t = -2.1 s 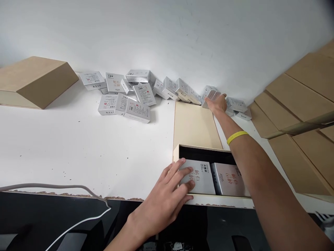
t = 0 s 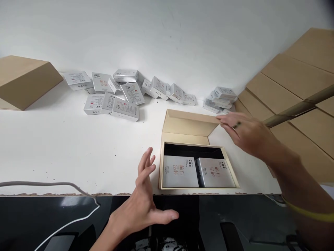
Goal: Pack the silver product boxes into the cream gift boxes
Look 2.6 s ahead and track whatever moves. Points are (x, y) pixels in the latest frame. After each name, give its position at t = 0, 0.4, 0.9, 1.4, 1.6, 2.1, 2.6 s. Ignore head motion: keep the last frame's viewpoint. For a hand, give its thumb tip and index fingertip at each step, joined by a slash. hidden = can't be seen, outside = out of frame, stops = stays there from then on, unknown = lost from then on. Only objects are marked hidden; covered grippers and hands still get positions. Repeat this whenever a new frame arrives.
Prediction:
cream and kraft gift box: (194, 155) (197, 180) (195, 172) (196, 167) stops
left hand: (176, 213)/(159, 165) (161, 216)/(155, 161) (172, 212)/(166, 157) (179, 208)/(172, 165) (179, 208)/(171, 163) (181, 206)/(172, 161) (176, 217)/(167, 166)
right hand: (223, 126)/(214, 122) (241, 218)/(232, 204) (215, 205)/(218, 195) (215, 203)/(233, 195) (214, 199)/(227, 187) (211, 198)/(226, 188) (208, 191)/(226, 191)

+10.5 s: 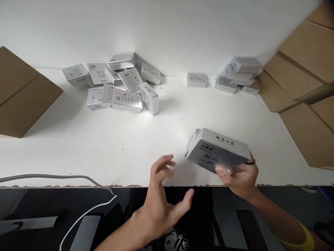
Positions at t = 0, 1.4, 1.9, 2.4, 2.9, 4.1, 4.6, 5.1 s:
stack of silver product boxes: (217, 150) (206, 159) (209, 164) (200, 162) (167, 165) (192, 174) (191, 174) (186, 165)
silver product box: (149, 98) (149, 98) (149, 98) (149, 98) (149, 100) (180, 139) (190, 136) (181, 136)
left hand: (185, 191)/(176, 177) (203, 183)/(192, 154) (210, 193)/(201, 160) (204, 192)/(199, 145) (176, 190)/(148, 149) (195, 207)/(180, 149) (196, 205)/(183, 152) (192, 190)/(177, 148)
right hand: (212, 167)/(221, 146) (220, 167)/(225, 138) (217, 153)/(213, 133) (206, 204)/(203, 137) (142, 108)/(151, 86) (187, 147)/(174, 119) (185, 136)/(183, 135) (180, 114)/(170, 126)

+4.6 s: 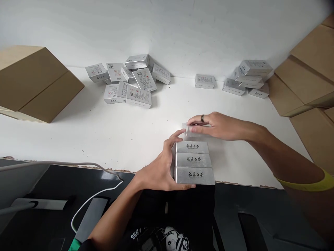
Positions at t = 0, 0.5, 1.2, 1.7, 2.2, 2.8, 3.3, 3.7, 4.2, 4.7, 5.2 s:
stack of silver product boxes: (193, 162) (190, 155) (192, 156) (183, 163) (192, 167) (190, 156) (191, 151) (192, 153) (181, 144) (163, 93) (166, 91)
silver product box: (194, 131) (186, 130) (187, 133) (189, 131) (196, 133) (190, 135) hidden hidden hidden hidden hidden
left hand: (195, 192)/(187, 142) (193, 179)/(181, 139) (190, 184)/(180, 127) (175, 193)/(164, 131) (172, 209)/(165, 135) (184, 184)/(181, 134) (195, 167)/(210, 122) (208, 178)/(211, 127) outside/(143, 203) outside/(144, 209) (168, 248)/(157, 195)
right hand: (190, 129)/(187, 129) (186, 107)/(176, 120) (192, 199)/(199, 122) (188, 207)/(205, 136) (171, 204)/(211, 152) (196, 185)/(199, 136) (194, 174)/(197, 107) (195, 183)/(202, 108) (189, 161)/(167, 123) (167, 108)/(153, 89) (184, 100)/(184, 86)

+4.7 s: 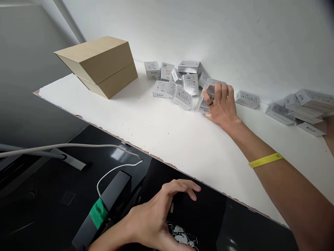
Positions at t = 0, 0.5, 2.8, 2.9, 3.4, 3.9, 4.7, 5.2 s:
stack of silver product boxes: (311, 106) (311, 106) (253, 167) (250, 169) (253, 169) (235, 148) (238, 151) (236, 141)
left hand: outside/(190, 192) (196, 236)/(194, 186) (226, 193)/(217, 152) (241, 206)/(225, 149) (249, 190)/(237, 148) (236, 180)/(236, 135) (232, 173)/(229, 129) (228, 171)/(225, 125)
right hand: (205, 113)/(201, 92) (234, 110)/(238, 97) (253, 174)/(264, 166) (251, 176)/(265, 166) (247, 177)/(266, 175) (232, 166)/(237, 174) (253, 175)/(257, 164) (243, 163)/(250, 144)

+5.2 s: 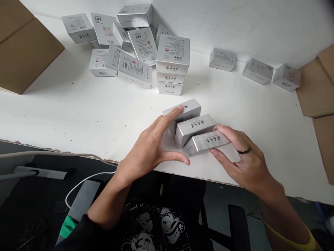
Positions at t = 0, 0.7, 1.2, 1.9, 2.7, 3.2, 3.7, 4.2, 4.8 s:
stack of silver product boxes: (196, 130) (195, 134) (175, 143) (177, 141) (181, 148) (186, 150) (193, 148) (187, 149) (182, 156)
silver product box: (223, 59) (223, 59) (220, 60) (215, 67) (199, 170) (197, 173) (197, 171) (189, 169) (183, 177)
left hand: (192, 168)/(184, 108) (196, 160)/(194, 118) (173, 161)/(156, 124) (175, 160)/(157, 125) (202, 204)/(164, 131) (186, 183)/(167, 132) (192, 195)/(176, 126) (187, 181)/(175, 120) (186, 183)/(170, 121)
right hand: (212, 148)/(216, 127) (205, 158)/(229, 119) (218, 74)/(226, 54) (208, 67)/(216, 59) (180, 172)/(213, 158) (188, 184)/(194, 119) (204, 177)/(190, 129) (189, 179)/(181, 124) (190, 175)/(166, 125)

